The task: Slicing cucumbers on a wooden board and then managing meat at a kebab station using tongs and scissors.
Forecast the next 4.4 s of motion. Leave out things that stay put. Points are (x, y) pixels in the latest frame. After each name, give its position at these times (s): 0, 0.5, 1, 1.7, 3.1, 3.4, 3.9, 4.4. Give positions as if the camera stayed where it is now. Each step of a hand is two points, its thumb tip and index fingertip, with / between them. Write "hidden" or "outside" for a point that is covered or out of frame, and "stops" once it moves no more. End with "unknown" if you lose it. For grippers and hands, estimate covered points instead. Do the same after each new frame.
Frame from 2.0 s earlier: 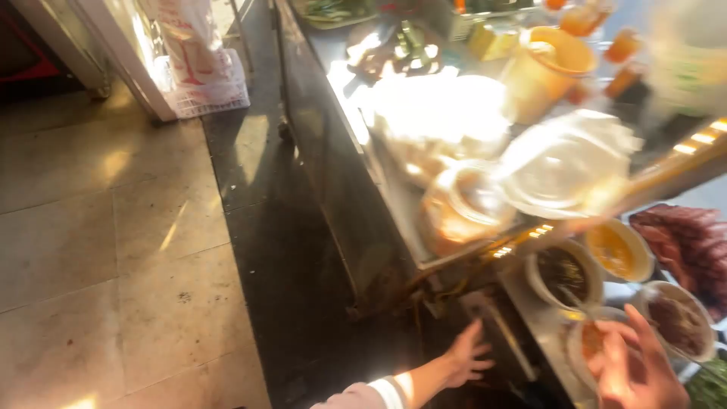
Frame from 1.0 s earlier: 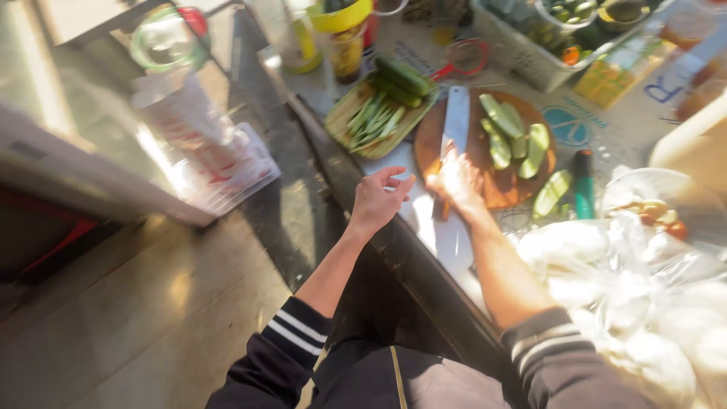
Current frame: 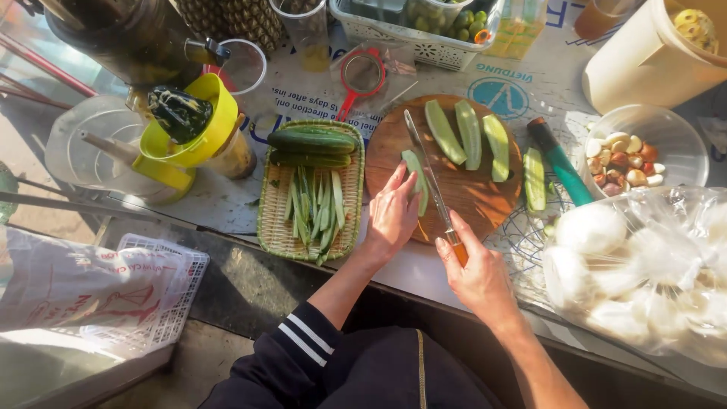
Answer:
kitchen knife with wooden handle: (435, 191) (431, 187) (425, 176) (417, 175) (417, 181) (420, 197) (417, 185) (418, 195)
right hand: (441, 242)/(447, 212) (441, 229)/(440, 214) (438, 219)/(436, 203) (431, 222)/(428, 202) (434, 230)/(433, 214) (435, 252)/(439, 229) (434, 231)/(433, 215) (433, 242)/(435, 227)

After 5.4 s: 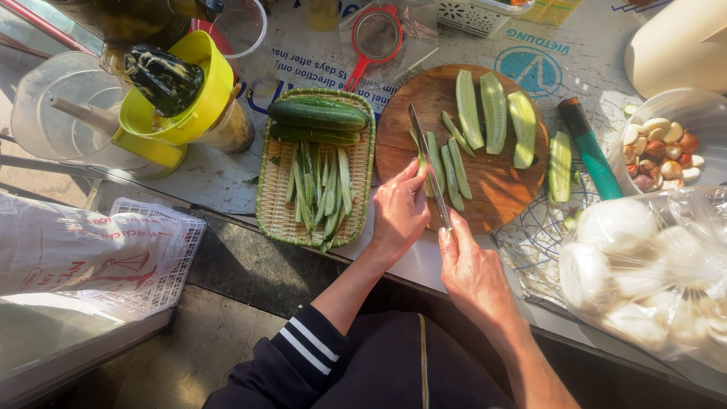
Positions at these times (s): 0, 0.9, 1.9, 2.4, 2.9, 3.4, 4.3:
kitchen knife with wooden handle: (435, 185) (431, 189) (436, 226) (470, 202) (454, 176) (448, 181) (450, 198)
peeled cucumber piece: (423, 162) (420, 172) (435, 175) hidden hidden hidden hidden
peeled cucumber piece: (468, 109) (468, 109) (475, 108) (423, 133) (432, 175) (429, 163) (430, 172)
left hand: (424, 187)/(429, 168) (416, 188)/(424, 174) (471, 104)/(458, 67) (413, 138)/(397, 131) (428, 173)/(431, 159) (426, 181)/(432, 159) (424, 179)/(431, 158)
right hand: (446, 230)/(445, 212) (446, 235)/(443, 216) (450, 260)/(446, 239) (474, 230)/(470, 225) (469, 224)/(463, 204) (460, 231)/(454, 215) (465, 246)/(459, 234)

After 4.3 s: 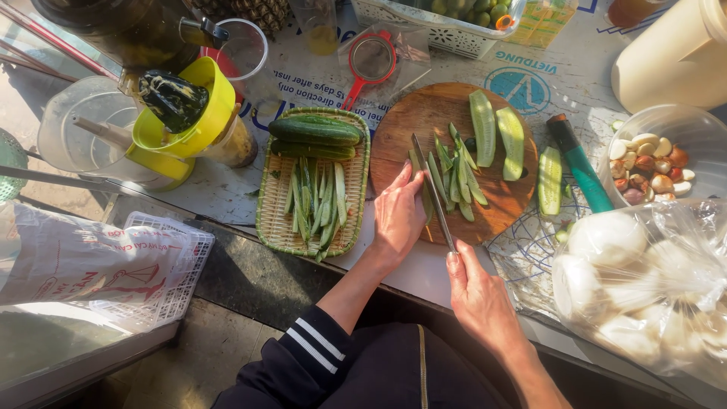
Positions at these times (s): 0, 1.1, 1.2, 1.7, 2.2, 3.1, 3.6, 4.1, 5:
kitchen knife with wooden handle: (438, 209) (437, 193) (432, 195) (427, 186) (424, 190) (416, 195) (441, 195) (404, 197) (432, 186)
peeled cucumber piece: (483, 128) (483, 128) (483, 128) (483, 128) (483, 128) (483, 128) (483, 128) (488, 129) (419, 180)
left hand: (416, 191)/(423, 172) (414, 194)/(421, 176) (414, 193)/(420, 174) (419, 204)/(419, 182) (412, 192)/(417, 174) (405, 201)/(417, 188) (406, 199)/(410, 185) (495, 130)/(474, 74) (412, 186)/(418, 168)
right hand: (452, 254)/(449, 244) (453, 238)/(449, 226) (448, 240)/(444, 229) (438, 229)/(439, 218) (439, 234)/(436, 223) (432, 242)/(433, 227) (454, 242)/(450, 236) (439, 265)/(434, 256) (444, 233)/(446, 218)

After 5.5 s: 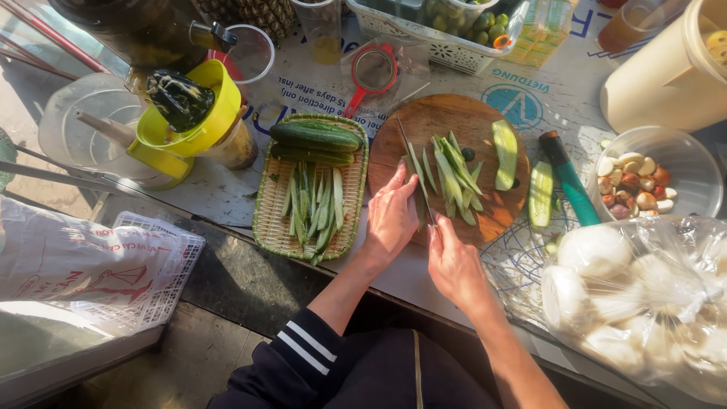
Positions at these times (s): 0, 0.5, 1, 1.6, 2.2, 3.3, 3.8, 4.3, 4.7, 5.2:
kitchen knife with wooden handle: (423, 187) (429, 206) (428, 194) (434, 198) (429, 207) (426, 196) (424, 201) (424, 199) (425, 214) (418, 188)
left hand: (409, 196)/(417, 177) (410, 195)/(419, 178) (409, 195)/(417, 177) (409, 199)/(417, 178) (410, 202)/(418, 180) (408, 205)/(415, 182) (408, 202)/(413, 182) (407, 203)/(414, 183) (407, 205)/(414, 183) (406, 213)/(406, 193)
right hand: (433, 230)/(430, 218) (443, 251)/(440, 241) (442, 239)/(440, 226) (448, 238)/(444, 229) (443, 249)/(439, 244) (442, 241)/(436, 230) (440, 245)/(435, 233) (440, 245)/(435, 233) (438, 261)/(440, 250) (430, 228)/(429, 217)

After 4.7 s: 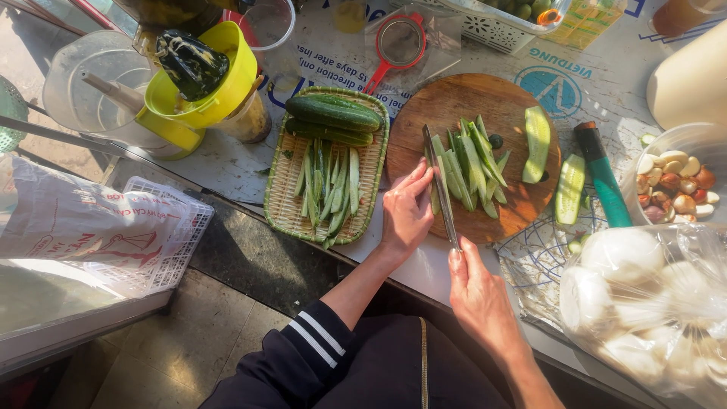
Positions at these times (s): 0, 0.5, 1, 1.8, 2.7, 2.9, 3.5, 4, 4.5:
kitchen knife with wooden handle: (444, 202) (439, 174) (437, 189) (434, 196) (454, 192) (458, 220) (462, 208) (455, 181) (443, 182)
peeled cucumber piece: (536, 144) (536, 144) (536, 144) (536, 144) (536, 144) (536, 144) (497, 109) (424, 163) (426, 165)
left hand: (425, 191)/(434, 168) (423, 199)/(425, 178) (422, 199)/(428, 176) (420, 201)/(427, 178) (424, 201)/(430, 178) (513, 141)/(508, 119) (497, 137)/(484, 92) (429, 189)/(429, 163) (426, 177)/(429, 156)
right hand: (455, 253)/(456, 241) (450, 218)/(448, 205) (450, 234)/(447, 221) (447, 242)/(444, 228) (461, 244)/(464, 231) (464, 241)/(456, 230) (476, 239)/(469, 231) (464, 227)/(462, 216) (452, 229)/(452, 214)

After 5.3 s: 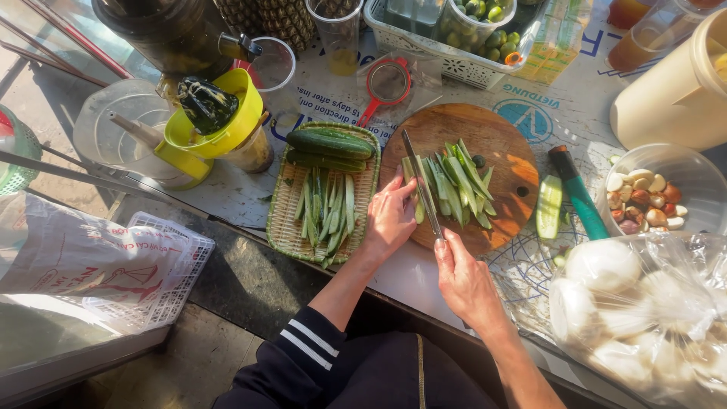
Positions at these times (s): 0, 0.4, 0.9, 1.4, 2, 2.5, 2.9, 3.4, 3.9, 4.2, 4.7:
right hand: (441, 241)/(439, 233) (436, 228)/(434, 227) (440, 247)/(437, 239) (438, 234)/(436, 228) (438, 244)/(435, 242) (435, 240)/(434, 233) (435, 258)/(437, 248) (438, 239)/(436, 231) (434, 242)/(431, 233) (434, 257)/(437, 246) (436, 246)/(434, 235)

